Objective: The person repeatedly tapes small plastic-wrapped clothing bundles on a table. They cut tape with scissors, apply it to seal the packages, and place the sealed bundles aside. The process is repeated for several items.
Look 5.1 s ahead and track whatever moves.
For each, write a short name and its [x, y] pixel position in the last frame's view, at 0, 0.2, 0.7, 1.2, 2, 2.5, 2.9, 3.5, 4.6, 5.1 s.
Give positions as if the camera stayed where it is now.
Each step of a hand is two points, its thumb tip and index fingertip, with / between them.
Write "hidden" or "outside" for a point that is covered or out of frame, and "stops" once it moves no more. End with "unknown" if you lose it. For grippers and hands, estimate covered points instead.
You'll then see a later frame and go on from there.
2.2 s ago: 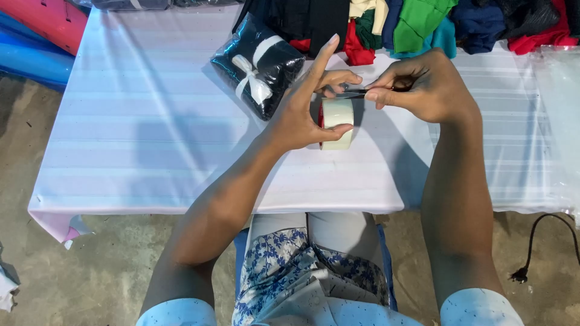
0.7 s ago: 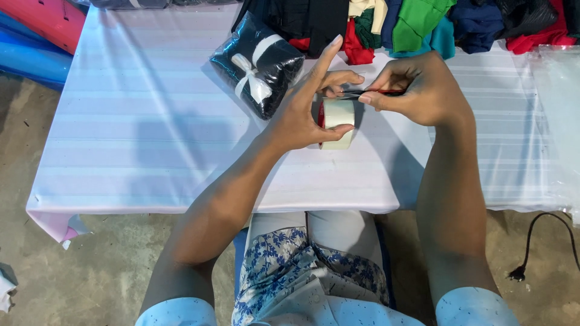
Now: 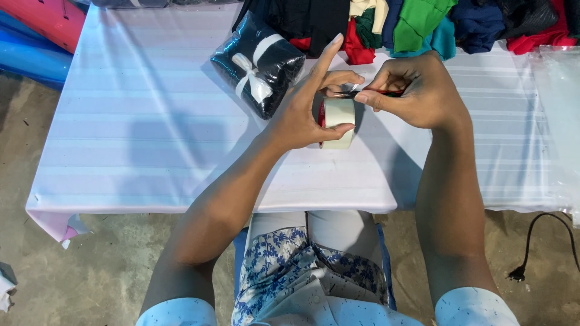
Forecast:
roll of clear tape: [337, 122] [337, 123] [335, 123] [335, 124] [337, 119] [403, 86] [405, 91] [418, 88] stops
red and green thread scissors: [364, 92] [364, 93] [375, 91] [360, 94] [377, 91] [420, 59] [411, 77] [415, 95] stops
plastic-wrapped dark clothing bundle with white ribbon: [257, 65] [257, 65] [257, 65] [257, 65] [257, 65] [257, 65] [265, 63] [294, 78] [341, 71] [318, 98]
left hand: [360, 128]/[336, 43] [359, 129]/[337, 43] [358, 127]/[335, 45] [358, 127]/[337, 45] [355, 110]/[303, 29] [226, 46]/outside [225, 35]/[192, 31] [317, 66]/[240, 20] [310, 96]/[287, 31] [318, 100]/[278, 28]
right hand: [356, 97]/[371, 98] [356, 95]/[372, 99] [372, 95]/[385, 93] [349, 99]/[364, 98] [358, 133]/[346, 70] [389, 106]/[421, 74] [388, 102]/[420, 83] [347, 96]/[364, 48] [330, 118]/[388, 37] [336, 130]/[359, 44]

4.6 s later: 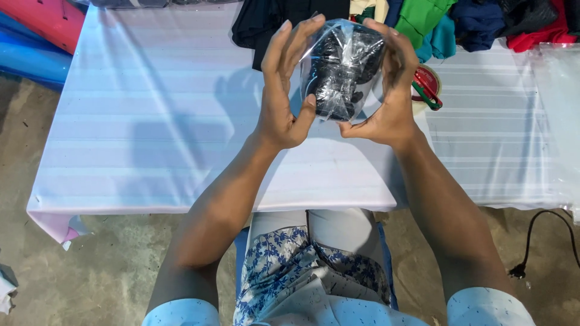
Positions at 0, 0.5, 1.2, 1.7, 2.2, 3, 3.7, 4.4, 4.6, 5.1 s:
plastic-wrapped dark clothing bundle with white ribbon: [343, 71] [320, 97] [306, 110] [312, 111] [308, 112] [314, 111] stops
left hand: [311, 96]/[288, 30] [319, 100]/[279, 28] [324, 99]/[300, 37] [338, 105]/[294, 39] [340, 107]/[300, 24] [343, 119]/[303, 22] [343, 119]/[305, 23] [344, 118]/[328, 101] [343, 116]/[332, 105] [342, 118]/[329, 107]
right hand: [330, 118]/[389, 36] [336, 129]/[360, 43] [329, 27]/[326, 17] [340, 40]/[338, 45] [364, 20]/[363, 21] [329, 64]/[336, 64] [322, 64]/[326, 64] [322, 67]/[326, 70] [321, 64]/[324, 67] [316, 65]/[320, 70]

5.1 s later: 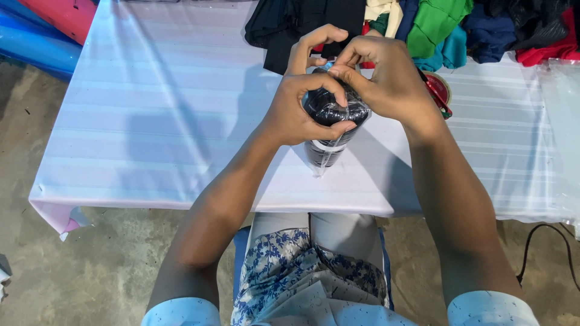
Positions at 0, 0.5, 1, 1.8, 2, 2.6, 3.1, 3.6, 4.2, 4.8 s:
plastic-wrapped dark clothing bundle with white ribbon: [334, 115] [335, 111] [335, 113] [323, 89] [323, 81] [337, 80] stops
left hand: [356, 122]/[345, 109] [352, 121]/[336, 50] [317, 91]/[328, 58] [270, 64]/[273, 43] [289, 54]/[298, 38] [324, 68]/[316, 47] [331, 73]/[321, 50] [332, 74]/[322, 50] [312, 74]/[321, 47] [316, 63]/[321, 53]
right hand: [332, 68]/[336, 72] [360, 47]/[331, 60] [357, 67]/[338, 66] [343, 110]/[351, 72] [351, 96]/[350, 47] [350, 73]/[360, 47] [355, 69]/[355, 52] [361, 66]/[357, 51] [391, 67]/[362, 49] [400, 59]/[375, 45]

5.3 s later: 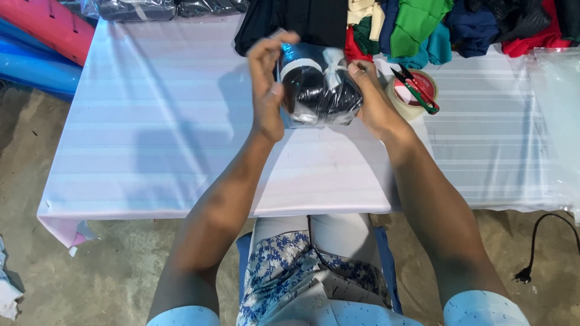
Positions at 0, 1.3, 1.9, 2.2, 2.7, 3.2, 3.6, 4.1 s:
left hand: [281, 88]/[281, 46] [316, 103]/[314, 56] [325, 98]/[322, 80] [324, 103]/[318, 94] [321, 82]/[312, 95] [321, 77]/[298, 70] [313, 75]/[290, 43] [327, 78]/[291, 37]
right hand: [354, 66]/[349, 65] [316, 113]/[314, 72] [326, 110]/[323, 74] [323, 121]/[320, 87] [328, 77]/[324, 89] [330, 71]/[324, 79] [325, 69]/[359, 36] [332, 73]/[367, 29]

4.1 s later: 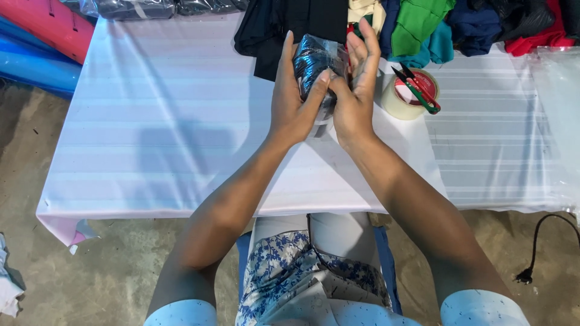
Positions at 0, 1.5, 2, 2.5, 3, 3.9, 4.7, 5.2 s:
roll of clear tape: [409, 94] [409, 94] [395, 90] [379, 84] [356, 113] [359, 128] [359, 139] [358, 141]
red and green thread scissors: [416, 89] hidden [405, 76] [411, 75] [404, 79] [414, 91] [417, 94] [414, 96]
plastic-wrapped dark clothing bundle with white ribbon: [319, 78] [271, 81] [251, 74] stops
left hand: [324, 76]/[288, 35] [226, 60]/[250, 34] [195, 53]/[179, 44] [345, 104]/[333, 55] [361, 130]/[341, 59] [365, 125]/[352, 74] [364, 137]/[358, 80] [369, 142]/[361, 70]
right hand: [330, 72]/[365, 26] [377, 55]/[394, 34] [368, 108]/[421, 72] [366, 94]/[380, 75] [376, 79]/[387, 93] [367, 87]/[398, 102] [367, 88]/[395, 98] [361, 89]/[393, 101]

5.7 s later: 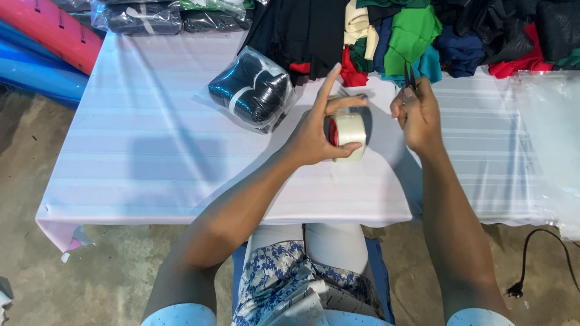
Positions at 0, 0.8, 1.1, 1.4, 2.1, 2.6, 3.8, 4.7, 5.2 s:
roll of clear tape: [347, 136] [348, 145] [347, 149] [347, 150] [346, 150] [347, 149] [346, 150] [343, 125] [390, 116]
red and green thread scissors: [410, 80] [391, 121] [390, 124] [389, 123] [387, 123] [380, 123] [378, 123] [381, 116] [399, 98]
left hand: [362, 145]/[338, 66] [362, 160]/[344, 71] [359, 160]/[345, 73] [360, 162]/[348, 75] [360, 164]/[350, 76] [362, 162]/[352, 76] [361, 162]/[350, 75] [352, 122]/[301, 54] [228, 61]/[187, 18]
right hand: [410, 88]/[401, 93] [382, 120]/[379, 124] [379, 120]/[378, 132] [378, 120]/[379, 131] [377, 123]/[378, 131] [369, 120]/[372, 132] [365, 123]/[368, 131] [367, 141]/[357, 97] [378, 136]/[406, 104]

